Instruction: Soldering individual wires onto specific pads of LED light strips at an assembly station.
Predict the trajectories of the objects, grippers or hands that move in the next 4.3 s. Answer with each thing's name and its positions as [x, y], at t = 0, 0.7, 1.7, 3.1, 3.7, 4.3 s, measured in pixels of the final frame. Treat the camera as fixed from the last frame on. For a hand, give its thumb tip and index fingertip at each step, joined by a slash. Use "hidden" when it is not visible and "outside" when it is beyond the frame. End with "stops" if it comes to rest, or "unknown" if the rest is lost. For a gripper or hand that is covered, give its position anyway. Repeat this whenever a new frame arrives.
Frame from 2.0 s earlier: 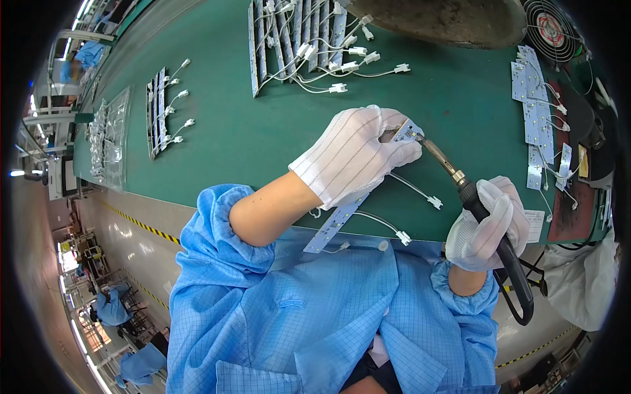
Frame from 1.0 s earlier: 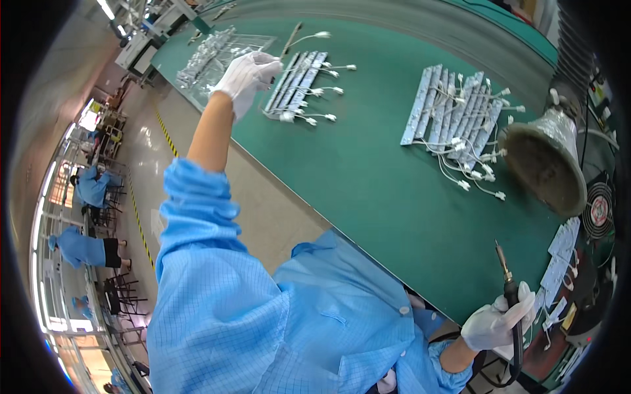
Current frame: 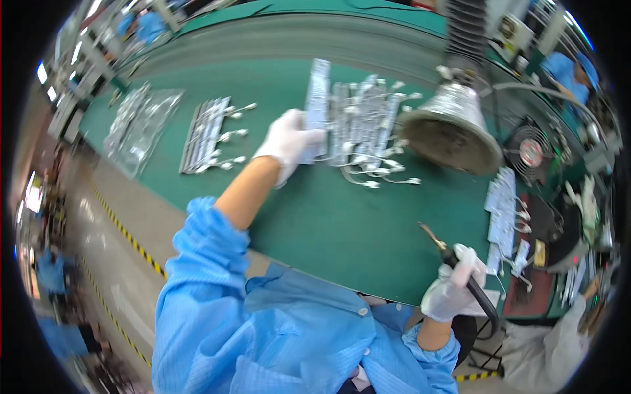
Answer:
soldering iron with black handle: [454, 262] [476, 259] [434, 272] [445, 272] [436, 269] [439, 272]
LED strip with white wires: [315, 111] [378, 228] [391, 228] [389, 239] stops
left hand: [327, 133]/[315, 126] [384, 238]/[384, 223] [393, 237]/[391, 227] [397, 243]/[392, 230] stops
right hand: [457, 260]/[461, 248] [480, 260]/[485, 249] [444, 279]/[452, 263] [455, 275]/[465, 261] [446, 278]/[457, 261] [447, 276]/[458, 265]

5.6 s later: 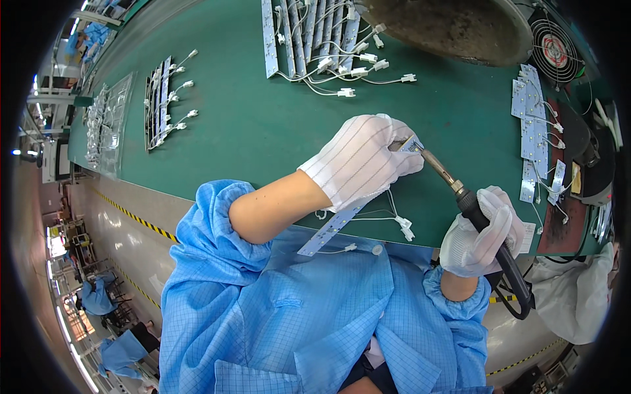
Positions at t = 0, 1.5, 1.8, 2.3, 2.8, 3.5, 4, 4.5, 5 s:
soldering iron with black handle: [471, 208] [469, 210] [488, 205] [491, 199] [487, 187] [481, 194] [500, 197] [492, 187] [492, 200]
LED strip with white wires: [361, 197] [361, 196] [358, 190] [173, 142] [144, 123] hidden hidden hidden hidden
bunch of wired LED strips: [159, 103] [159, 103] [159, 103] [159, 103] [159, 103] [160, 101] [148, 55] outside outside
left hand: [414, 165]/[410, 157] [406, 168]/[411, 159] [407, 151]/[386, 96] [193, 153]/[206, 110] [153, 110]/[149, 112] [170, 127]/[156, 115] [156, 57]/[161, 52] outside [266, 19]/[240, 16]
right hand: [475, 201]/[496, 199] [470, 208]/[496, 199] [493, 204]/[506, 187] [511, 212]/[514, 185] [500, 188]/[511, 170] [485, 194]/[512, 169] [498, 201]/[503, 182] [479, 200]/[488, 184] [484, 202]/[492, 183]

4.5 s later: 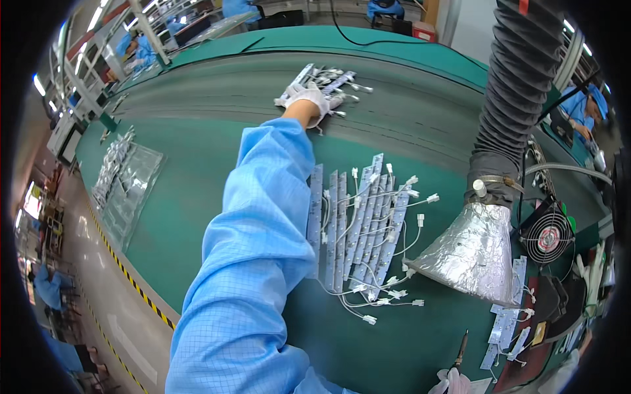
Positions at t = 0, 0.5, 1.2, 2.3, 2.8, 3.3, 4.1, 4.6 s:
soldering iron with black handle: [456, 370] [454, 380] [453, 383] [422, 383] [422, 380] [419, 379] [419, 381] [441, 379]
LED strip with white wires: [315, 219] [315, 219] [229, 188] [383, 342] [385, 342] [385, 340] [386, 341] [375, 352]
left hand: [340, 99]/[308, 84] [318, 198]/[291, 172] [229, 215]/[239, 202] [383, 348]/[387, 334] [384, 349]/[387, 333] [385, 348]/[386, 332] [386, 347]/[387, 333] [368, 355]/[359, 330]
right hand: [445, 379]/[455, 369] [448, 381]/[457, 370] [440, 383]/[459, 380] [421, 382]/[434, 384] [421, 382]/[429, 376] [423, 382]/[429, 378] [424, 391]/[433, 376] [445, 385]/[453, 377]

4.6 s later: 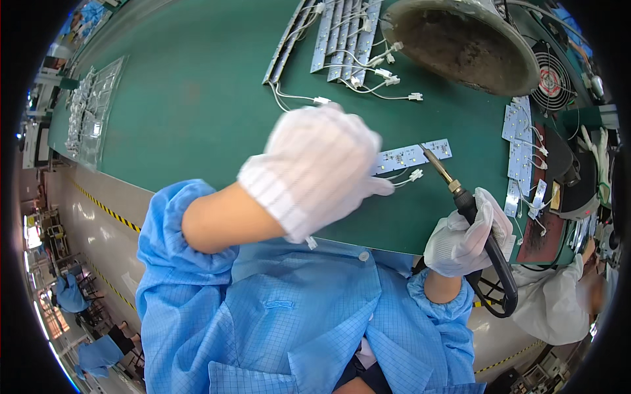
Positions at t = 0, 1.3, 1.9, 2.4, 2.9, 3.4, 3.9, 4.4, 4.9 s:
soldering iron with black handle: [467, 206] [451, 208] [452, 210] [467, 209] [479, 208] [463, 207] [468, 208] [461, 207] [469, 203]
LED strip with white wires: [373, 164] [383, 160] [384, 158] [373, 172] [356, 187] [355, 189] [355, 187] [355, 186] [343, 171]
left hand: [365, 177]/[346, 139] [398, 167]/[392, 155] [393, 168]/[394, 157] [393, 170]/[380, 160] [411, 163]/[394, 151] [408, 167]/[404, 156] [405, 168]/[406, 151] [407, 162]/[409, 145] [356, 172]/[351, 118]
right hand: [474, 216]/[483, 202] [451, 217]/[465, 205] [466, 232]/[465, 204] [473, 214]/[490, 201] [484, 212]/[502, 206] [465, 225]/[477, 210] [469, 225]/[479, 208] [469, 219]/[477, 204] [475, 220]/[483, 204]

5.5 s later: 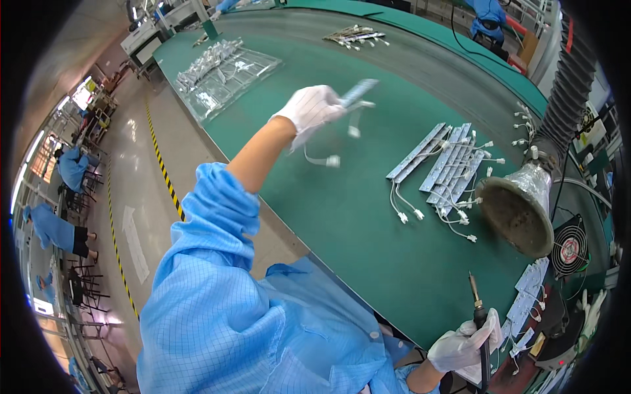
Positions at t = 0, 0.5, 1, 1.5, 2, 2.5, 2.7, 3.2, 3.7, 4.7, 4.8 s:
soldering iron with black handle: [480, 318] [480, 315] [476, 314] [506, 321] [460, 317] [457, 314] [458, 314] [459, 319] [455, 315] [464, 322] [463, 321]
LED strip with white wires: [333, 110] [313, 108] stops
LED strip with white wires: [415, 151] [415, 151] [416, 134] [433, 262] [439, 266] [439, 267] [439, 267] [440, 265] [441, 265] [435, 274] [435, 274]
left hand: [340, 115]/[334, 107] [413, 157]/[397, 135] [410, 145]/[409, 141] [422, 270]/[431, 261] [439, 275]/[445, 263] [438, 275]/[443, 265] [439, 274]/[447, 263] [438, 273]/[440, 265] [438, 273]/[442, 264] [443, 280]/[441, 267] [443, 280]/[439, 267]
right hand: [486, 322]/[494, 313] [486, 320]/[497, 311] [483, 319]/[485, 311] [504, 329]/[514, 324] [462, 322]/[473, 314] [462, 327]/[467, 313] [461, 326]/[467, 313] [461, 330]/[475, 320] [459, 324]/[467, 312] [467, 332]/[479, 322] [465, 330]/[477, 321]

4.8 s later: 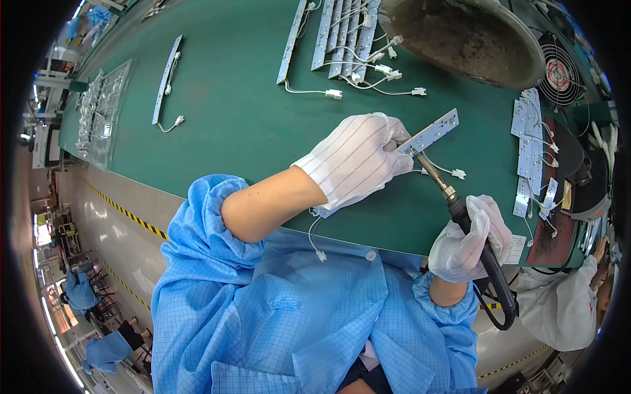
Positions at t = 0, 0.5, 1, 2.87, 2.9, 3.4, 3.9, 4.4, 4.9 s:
soldering iron with black handle: [459, 213] [453, 208] [457, 211] [464, 211] [467, 211] [468, 211] [481, 206] [482, 204] [481, 197]
LED strip with white wires: [390, 163] [389, 161] [388, 160] [361, 194] [361, 194] [363, 193] [359, 183] [189, 87] [175, 81]
left hand: [406, 166]/[394, 150] [403, 163]/[391, 149] [407, 167]/[397, 151] [414, 166]/[411, 157] [414, 166]/[411, 157] [415, 167]/[414, 154] [379, 170]/[372, 112] [195, 82]/[205, 73] [189, 72]/[177, 74]
right hand: [469, 223]/[480, 208] [460, 218]/[473, 207] [468, 224]/[470, 205] [471, 223]/[482, 209] [471, 223]/[481, 209] [479, 222]/[489, 207] [491, 206]/[495, 193] [497, 207]/[500, 187] [488, 196]/[492, 178]

